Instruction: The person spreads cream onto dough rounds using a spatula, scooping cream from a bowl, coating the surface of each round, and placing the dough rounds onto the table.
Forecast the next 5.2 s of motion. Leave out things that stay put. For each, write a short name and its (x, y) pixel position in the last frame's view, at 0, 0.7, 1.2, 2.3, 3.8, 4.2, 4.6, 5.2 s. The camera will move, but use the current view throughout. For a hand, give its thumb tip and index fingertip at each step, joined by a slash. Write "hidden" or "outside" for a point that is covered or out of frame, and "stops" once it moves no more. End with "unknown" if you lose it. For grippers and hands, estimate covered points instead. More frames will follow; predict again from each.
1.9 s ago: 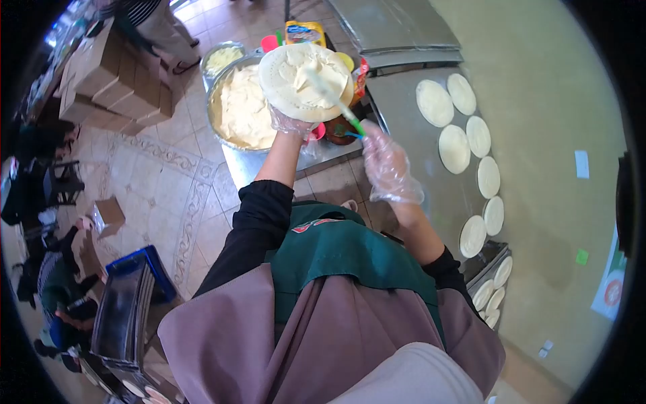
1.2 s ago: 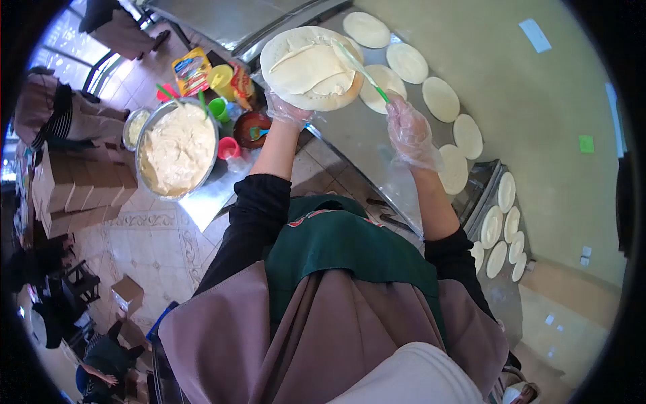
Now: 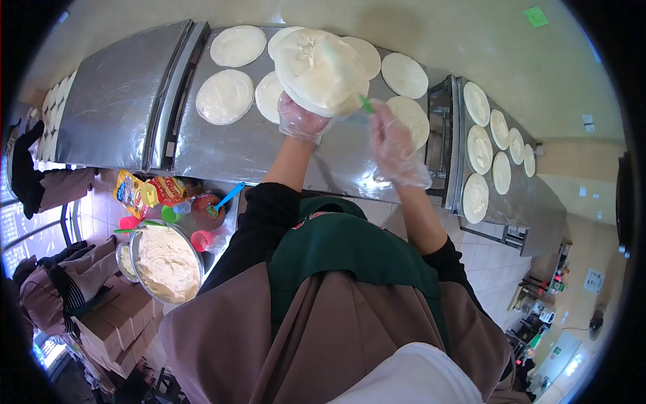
green-handled spatula: (360, 96) (355, 91) (365, 92) (361, 112) (367, 135) (406, 109) (381, 97) (375, 100)
dough round coated with cream: (321, 73) (328, 79) (338, 88) (338, 88) (319, 66) (320, 70) (333, 89) (330, 99)
left hand: (287, 81)/(307, 62) (290, 72)/(317, 58) (298, 76)/(329, 65) (298, 75)/(327, 61) (285, 59)/(312, 45) (282, 67)/(304, 50) (303, 78)/(325, 67) (297, 88)/(323, 77)
right hand: (372, 120)/(369, 109) (364, 115)/(363, 105) (372, 116)/(371, 109) (378, 143)/(376, 130) (390, 157)/(387, 144) (412, 134)/(406, 131) (387, 118)/(386, 112) (381, 122)/(380, 117)

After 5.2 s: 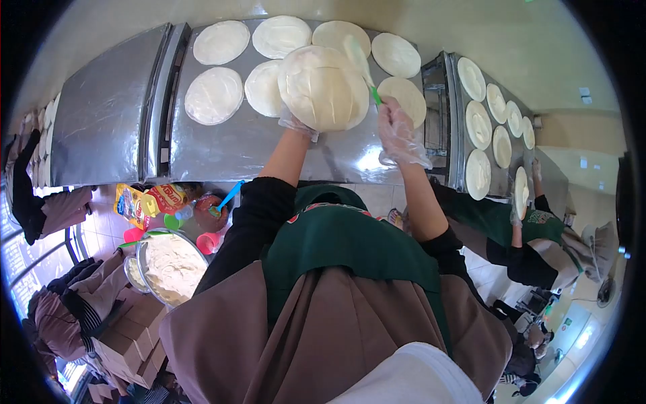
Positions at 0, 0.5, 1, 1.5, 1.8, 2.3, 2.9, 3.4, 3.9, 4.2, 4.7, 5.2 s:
green-handled spatula: (370, 85) (327, 105) (387, 100) (352, 122) (386, 125) (422, 119) (398, 127) (384, 118) (394, 112) (395, 117) (386, 124) (376, 126)
dough round coated with cream: (323, 88) (331, 89) (335, 83) (347, 92) (347, 94) (334, 93) (323, 89) (336, 76) (334, 70) (332, 66) (329, 59) (336, 62)
left hand: (288, 80)/(313, 65) (302, 75)/(322, 64) (301, 71)/(326, 59) (311, 76)/(335, 65) (312, 83)/(335, 71) (300, 89)/(315, 82) (291, 86)/(308, 77) (303, 68)/(323, 55) unknown
right hand: (379, 107)/(377, 102) (345, 130)/(341, 121) (395, 122)/(395, 116) (366, 141)/(357, 139) (399, 134)/(382, 135) (421, 128)/(419, 127) (398, 140)/(398, 137) (401, 142)/(400, 135) (410, 140)/(408, 131) (409, 145)/(408, 133) (399, 153)/(398, 145) (394, 156)/(390, 144)

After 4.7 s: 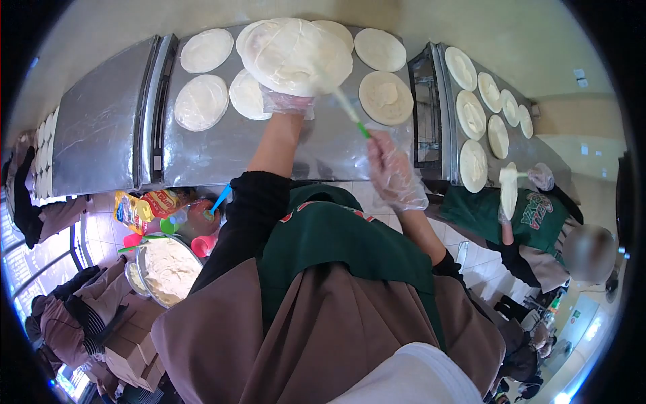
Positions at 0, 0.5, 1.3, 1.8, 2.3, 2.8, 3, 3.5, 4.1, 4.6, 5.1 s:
green-handled spatula: (353, 116) (340, 119) (310, 95) (344, 96) (342, 81) (362, 72) (333, 86) (355, 104) (379, 91) (385, 93) (372, 84)
dough round coated with cream: (297, 58) (300, 59) (331, 101) (329, 95) (332, 93) (337, 95) (341, 101) (341, 99) (354, 105) (356, 101) (362, 104)
left hand: (258, 63)/(285, 42) (262, 63)/(288, 42) (294, 78)/(316, 69) (293, 79)/(320, 69) (297, 75)/(323, 66) (302, 77)/(326, 67) (311, 77)/(334, 70) (309, 81)/(333, 72) (324, 82)/(348, 74) (329, 83)/(350, 73) (335, 76)/(361, 75)
right hand: (368, 145)/(367, 137) (361, 148)/(357, 136) (340, 109)/(340, 104) (356, 118)/(357, 113) (357, 99)/(357, 93) (377, 91)/(376, 85) (362, 101)/(359, 96) (371, 125)/(370, 118) (396, 110)/(396, 106) (398, 113)/(398, 109) (390, 108)/(390, 103)

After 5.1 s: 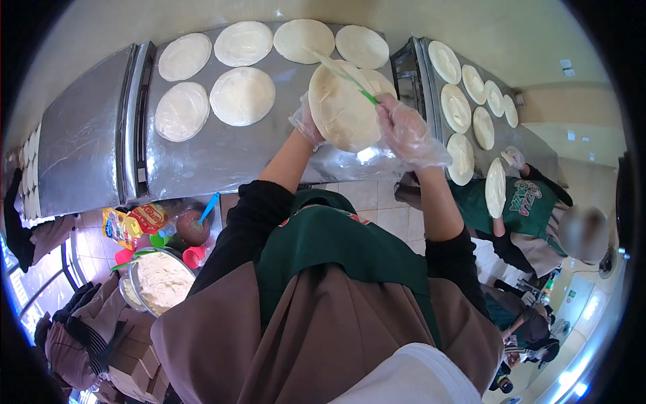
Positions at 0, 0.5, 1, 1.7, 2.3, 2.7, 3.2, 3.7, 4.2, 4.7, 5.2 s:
green-handled spatula: (358, 87) (363, 101) (331, 109) (310, 109) (316, 132) (345, 117) (370, 110) (365, 117) (343, 140) (405, 101) (360, 127)
dough round coated with cream: (348, 106) (334, 94) (338, 90) (335, 87) (330, 89) (332, 86) (327, 87) (306, 73) (300, 71) (300, 64) (305, 47)
left hand: (320, 79)/(346, 76) (305, 78)/(330, 68) (306, 76)/(329, 66) (303, 76)/(325, 64) (303, 78)/(323, 66) (301, 70)/(324, 59) (295, 66)/(319, 56) (269, 63)/(293, 46) (258, 64)/(282, 47) (252, 59)/(276, 41) (264, 41)/(287, 23)
right hand: (379, 111)/(378, 106) (379, 126)/(376, 120) (352, 136)/(351, 130) (347, 134)/(343, 124) (352, 150)/(347, 138) (369, 142)/(368, 134) (385, 136)/(383, 128) (381, 148)/(379, 139) (375, 159)/(371, 152) (412, 130)/(407, 125) (380, 151)/(377, 141)

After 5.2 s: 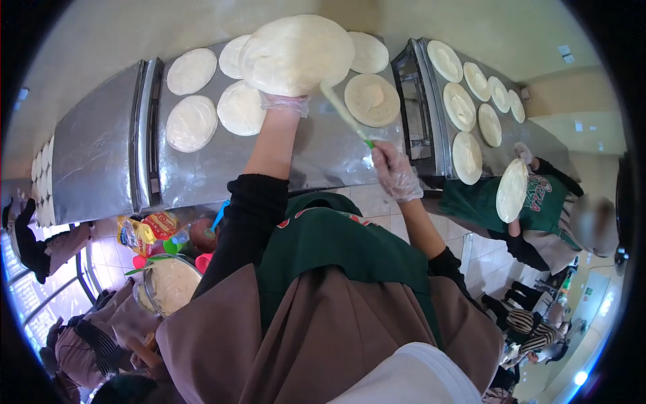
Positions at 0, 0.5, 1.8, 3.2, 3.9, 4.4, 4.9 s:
green-handled spatula: (356, 128) (352, 121) (333, 114) (305, 120) (347, 63) (301, 87) (346, 96)
dough round coated with cream: (297, 56) (297, 47) (275, 43) (266, 58) (280, 77) (289, 105) (301, 119)
left hand: (258, 54)/(278, 35) (263, 47)/(285, 30) (241, 45)/(267, 28) (234, 65)/(255, 45) (250, 71)/(279, 59) (268, 90)/(290, 85) (282, 102)/(304, 100)
right hand: (376, 150)/(374, 141) (370, 143)/(369, 133) (344, 141)/(342, 132) (320, 147)/(320, 138) (362, 86)/(364, 90) (321, 94)/(325, 94) (361, 110)/(364, 110)

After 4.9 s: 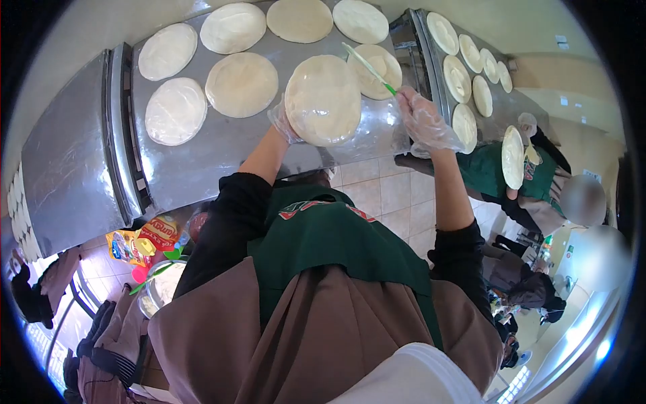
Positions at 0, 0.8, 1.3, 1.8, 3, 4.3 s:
green-handled spatula: (382, 80) (426, 134) (433, 129) (462, 155) (495, 178) (500, 235)
dough round coated with cream: (323, 100) (325, 81) stops
dough round with cream dollop: (373, 72) (373, 72) (373, 72) (373, 72) hidden (357, 48)
left hand: (300, 81)/(325, 78) (302, 94)/(309, 84) (295, 117)/(299, 106) (367, 109)/(364, 104) unknown
right hand: (399, 97)/(400, 96) (442, 150)/(439, 147) (449, 148)/(444, 147) (468, 173)/(459, 169) (491, 195)/(486, 193) (492, 248)/(486, 245)

